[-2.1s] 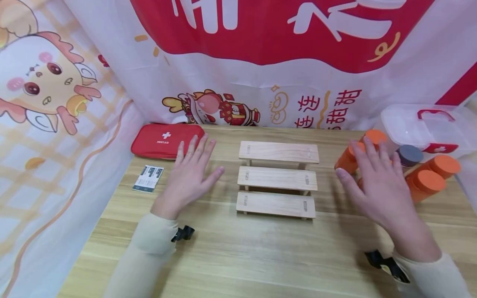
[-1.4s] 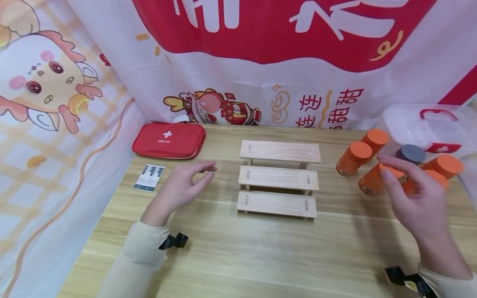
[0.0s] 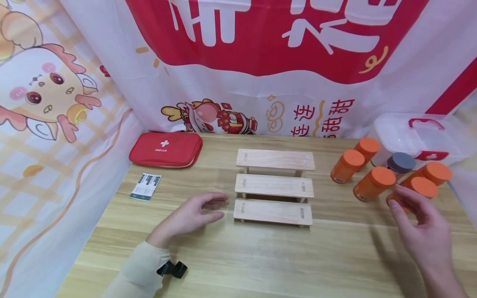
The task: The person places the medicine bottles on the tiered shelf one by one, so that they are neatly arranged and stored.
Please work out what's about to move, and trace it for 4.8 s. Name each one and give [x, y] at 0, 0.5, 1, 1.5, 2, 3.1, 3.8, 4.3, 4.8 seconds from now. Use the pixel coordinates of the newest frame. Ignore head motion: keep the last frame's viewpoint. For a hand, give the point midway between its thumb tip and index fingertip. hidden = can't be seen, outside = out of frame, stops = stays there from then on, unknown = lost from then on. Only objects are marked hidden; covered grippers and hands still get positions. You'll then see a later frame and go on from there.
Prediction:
orange medicine bottle: [374, 183] [374, 183] [374, 183] [373, 182] [372, 182] [383, 176] [358, 162] [328, 154] [303, 151]
left hand: [223, 205] [230, 205] [233, 206] stops
right hand: [388, 192] [385, 182] [380, 175] [374, 174] [374, 175] [388, 168] [361, 152] [329, 146] [303, 142]

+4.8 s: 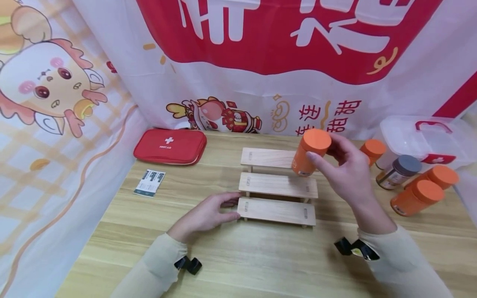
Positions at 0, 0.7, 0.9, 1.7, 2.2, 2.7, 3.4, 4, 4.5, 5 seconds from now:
orange medicine bottle: [310, 151] [285, 146] [278, 144] [264, 143] stops
right hand: [310, 142] [283, 137] [275, 135] [260, 135] [260, 135] [270, 134] [300, 148] [347, 158] [377, 169] [403, 178]

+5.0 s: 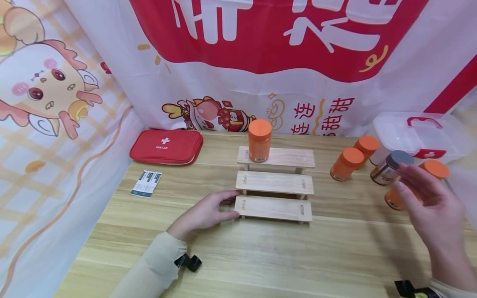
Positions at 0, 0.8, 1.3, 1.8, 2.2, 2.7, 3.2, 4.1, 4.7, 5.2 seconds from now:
orange medicine bottle: [402, 197] [402, 197] [402, 197] [408, 191] [409, 191] [408, 191] [407, 192] [402, 184] [385, 174] [363, 162]
right hand: [395, 173] [429, 181] [423, 183] [420, 184] [418, 185] [416, 185] [417, 185] [411, 177] [392, 167] [369, 156]

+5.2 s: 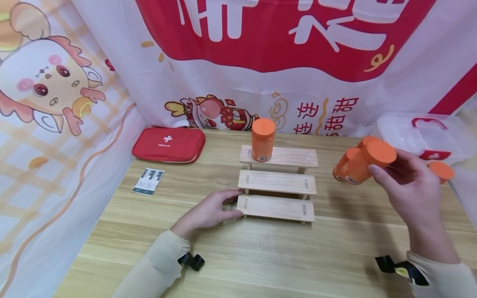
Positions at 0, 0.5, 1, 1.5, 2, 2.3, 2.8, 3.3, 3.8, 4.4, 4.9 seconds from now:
orange medicine bottle: [367, 162] [343, 152] [316, 145] [304, 141] [300, 142] stops
right hand: [373, 157] [348, 143] [319, 137] [304, 132] [300, 134] [299, 134] [303, 133] [327, 140] [358, 146] [358, 152] [354, 152]

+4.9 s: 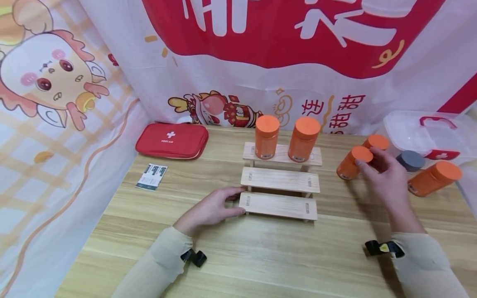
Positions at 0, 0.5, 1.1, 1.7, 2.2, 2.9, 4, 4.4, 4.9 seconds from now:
orange medicine bottle: [355, 162] [354, 163] [353, 162] [355, 164] [359, 165] [349, 166] [290, 167] [276, 167] [267, 166]
right hand: [359, 151] [359, 151] [358, 152] [361, 154] [366, 156] [359, 160] [296, 163] [280, 162] [269, 159]

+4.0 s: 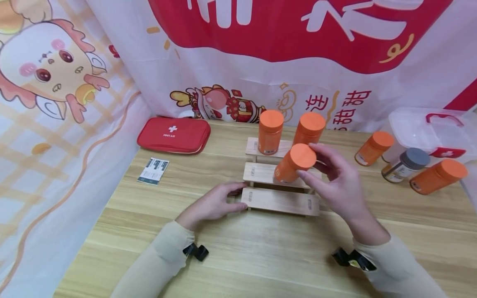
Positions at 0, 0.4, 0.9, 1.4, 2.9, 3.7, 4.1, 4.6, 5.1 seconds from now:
orange medicine bottle: [294, 164] [280, 164] [271, 162] stops
right hand: [300, 160] [284, 159] [272, 155] [268, 154] [318, 164] [385, 165] [417, 168] [455, 170] [456, 168]

